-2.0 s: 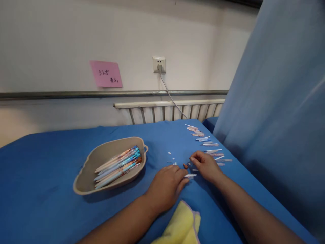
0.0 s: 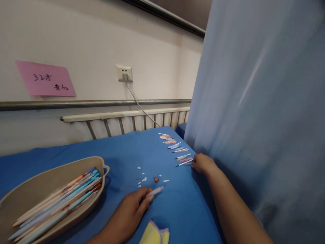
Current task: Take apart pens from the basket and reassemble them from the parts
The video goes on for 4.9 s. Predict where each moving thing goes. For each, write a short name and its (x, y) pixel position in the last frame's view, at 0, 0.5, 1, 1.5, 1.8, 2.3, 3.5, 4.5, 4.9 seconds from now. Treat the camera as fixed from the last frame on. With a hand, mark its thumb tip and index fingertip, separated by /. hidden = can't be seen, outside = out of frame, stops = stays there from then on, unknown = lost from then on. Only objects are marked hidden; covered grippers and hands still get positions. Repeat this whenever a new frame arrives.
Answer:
translucent pen front barrel: (155, 192) (152, 189) (149, 188) (147, 188) (144, 185) (144, 184) (146, 197) (144, 187) (149, 195)
white pen refill: (185, 163) (180, 166) (176, 170) (175, 170) (159, 170) (149, 184) (150, 196) (143, 178) (149, 177)
left hand: (155, 196)/(154, 205) (154, 193)/(155, 196) (152, 190)/(152, 190) (150, 190)/(151, 187) (146, 185)/(149, 185) (146, 185)/(147, 184) (155, 199)/(157, 196) (150, 189)/(151, 193) (154, 201)/(154, 208)
right hand: (194, 165)/(195, 161) (186, 165)/(184, 163) (182, 169)/(182, 169) (182, 166)/(182, 167) (170, 168)/(169, 169) (163, 179)/(162, 183) (169, 166)/(157, 173) (166, 163)/(164, 164) (162, 167)/(163, 174)

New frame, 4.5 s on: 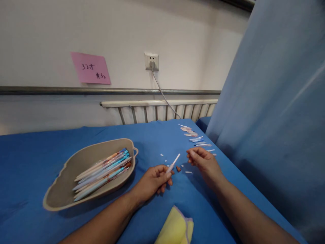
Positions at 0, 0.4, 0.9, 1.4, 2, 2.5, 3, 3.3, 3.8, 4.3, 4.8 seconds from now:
translucent pen front barrel: (169, 170) (173, 178) (175, 188) (175, 188) (175, 188) (175, 188) (175, 188) (175, 188) (177, 188) (171, 168) (172, 171)
white pen refill: (175, 161) (185, 164) (221, 140) (195, 151) (189, 157) (188, 159) (185, 163) (185, 163) (192, 155) (194, 155) (190, 157)
left hand: (174, 173)/(173, 177) (177, 185)/(176, 191) (164, 169)/(167, 165) (158, 164)/(160, 167) (168, 166)/(166, 167) (170, 168)/(168, 168) (173, 170)/(170, 170) (173, 170)/(168, 168) (181, 193)/(179, 187) (173, 170)/(172, 172) (175, 173)/(175, 175)
right hand: (191, 151)/(188, 152) (187, 154)/(187, 162) (223, 136)/(223, 141) (189, 150)/(188, 153) (182, 156)/(181, 162) (182, 157)/(181, 162) (176, 164)/(177, 169) (176, 164)/(176, 168) (187, 155)/(186, 157) (188, 155)/(187, 159) (184, 158)/(183, 163)

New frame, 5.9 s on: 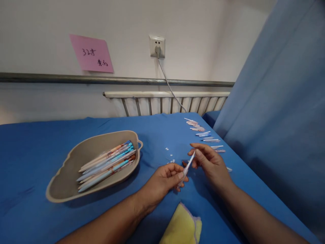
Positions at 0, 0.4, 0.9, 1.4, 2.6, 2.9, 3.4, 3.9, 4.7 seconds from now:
translucent pen front barrel: (184, 174) (182, 176) (178, 172) (175, 171) (171, 169) (168, 166) (160, 163) hidden hidden
white pen refill: (190, 161) (188, 165) (183, 158) (181, 156) (177, 154) (174, 153) (164, 149) (177, 157) (185, 164)
small white pen plunger: hidden hidden (194, 165) (194, 165) (194, 165) (193, 167) (194, 165) (191, 159) (191, 159)
left hand: (186, 174)/(185, 176) (186, 174)/(187, 173) (181, 167)/(185, 161) (178, 165)/(182, 161) (174, 165)/(178, 160) (171, 158)/(176, 157) (166, 153)/(169, 152) (176, 161)/(179, 163) (182, 168)/(184, 172)
right hand: (197, 151)/(192, 146) (190, 155)/(190, 160) (213, 144)/(211, 146) (215, 160)/(216, 160) (195, 168)/(193, 168) (195, 167)/(194, 168) (198, 166)/(195, 168) (192, 156)/(193, 158) (193, 158)/(193, 158)

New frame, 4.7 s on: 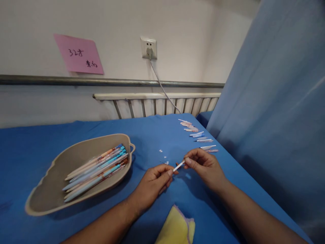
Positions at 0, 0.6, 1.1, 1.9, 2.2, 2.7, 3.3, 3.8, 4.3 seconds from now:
white pen refill: (178, 167) (176, 166) (178, 167) (175, 167) (174, 164) (175, 167) (183, 180) hidden hidden
translucent patterned pen rear barrel: hidden hidden hidden hidden hidden hidden (187, 178) (185, 166) (188, 168)
small white pen plunger: (184, 161) (184, 159) (183, 162) (186, 169) (186, 168) (186, 168) hidden hidden hidden
left hand: (175, 171)/(178, 175) (174, 170)/(176, 174) (175, 171)/(176, 176) (174, 170)/(174, 176) (174, 167)/(174, 172) (175, 169)/(174, 175) (180, 183)/(181, 190) (177, 172)/(176, 179) (178, 183)/(180, 179)
right hand: (186, 160)/(186, 160) (185, 160)/(184, 157) (185, 162)/(185, 164) (188, 167)/(187, 170) (197, 164)/(197, 162) (190, 164)/(189, 164) (186, 163)/(185, 173) (193, 152)/(184, 156) (183, 174)/(185, 172)

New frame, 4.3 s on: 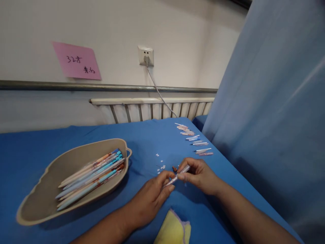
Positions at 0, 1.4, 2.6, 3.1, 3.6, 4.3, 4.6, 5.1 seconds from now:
translucent pen front barrel: (169, 184) (169, 188) (168, 189) (165, 175) (163, 174) (167, 176) (164, 174) (164, 173)
translucent patterned pen rear barrel: (183, 171) (180, 183) (174, 189) (177, 176) stops
left hand: (175, 186)/(177, 182) (172, 194)/(172, 187) (172, 195)/(172, 187) (162, 172)/(164, 169) (168, 174)/(165, 173) (166, 170)/(162, 181) (169, 175)/(165, 172) (170, 178)/(164, 172)
right hand: (179, 177)/(182, 175) (175, 187)/(180, 191) (173, 190)/(176, 196) (176, 179)/(175, 180) (177, 177)/(178, 182) stops

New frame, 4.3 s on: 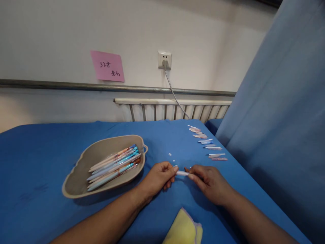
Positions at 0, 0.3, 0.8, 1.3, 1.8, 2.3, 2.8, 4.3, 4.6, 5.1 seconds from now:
translucent patterned pen rear barrel: (188, 174) (188, 173) (188, 173) (187, 176) (195, 163) (190, 170) (188, 170) (184, 166) (185, 171) (186, 174)
left hand: (180, 167)/(175, 177) (183, 172)/(178, 169) (183, 175)/(177, 169) (182, 175)/(177, 172) (185, 177)/(183, 175) (186, 178)/(184, 181) (185, 177)/(184, 180) (181, 174)/(181, 171) (181, 176)/(183, 172) (182, 177)/(185, 174)
right hand: (190, 176)/(192, 181) (191, 174)/(192, 180) (190, 175)/(192, 182) (188, 176)/(194, 186) (194, 165)/(192, 166) (191, 174)/(188, 169) (198, 165)/(197, 171) (197, 171)/(194, 172) (199, 173)/(195, 172) (202, 172)/(197, 172)

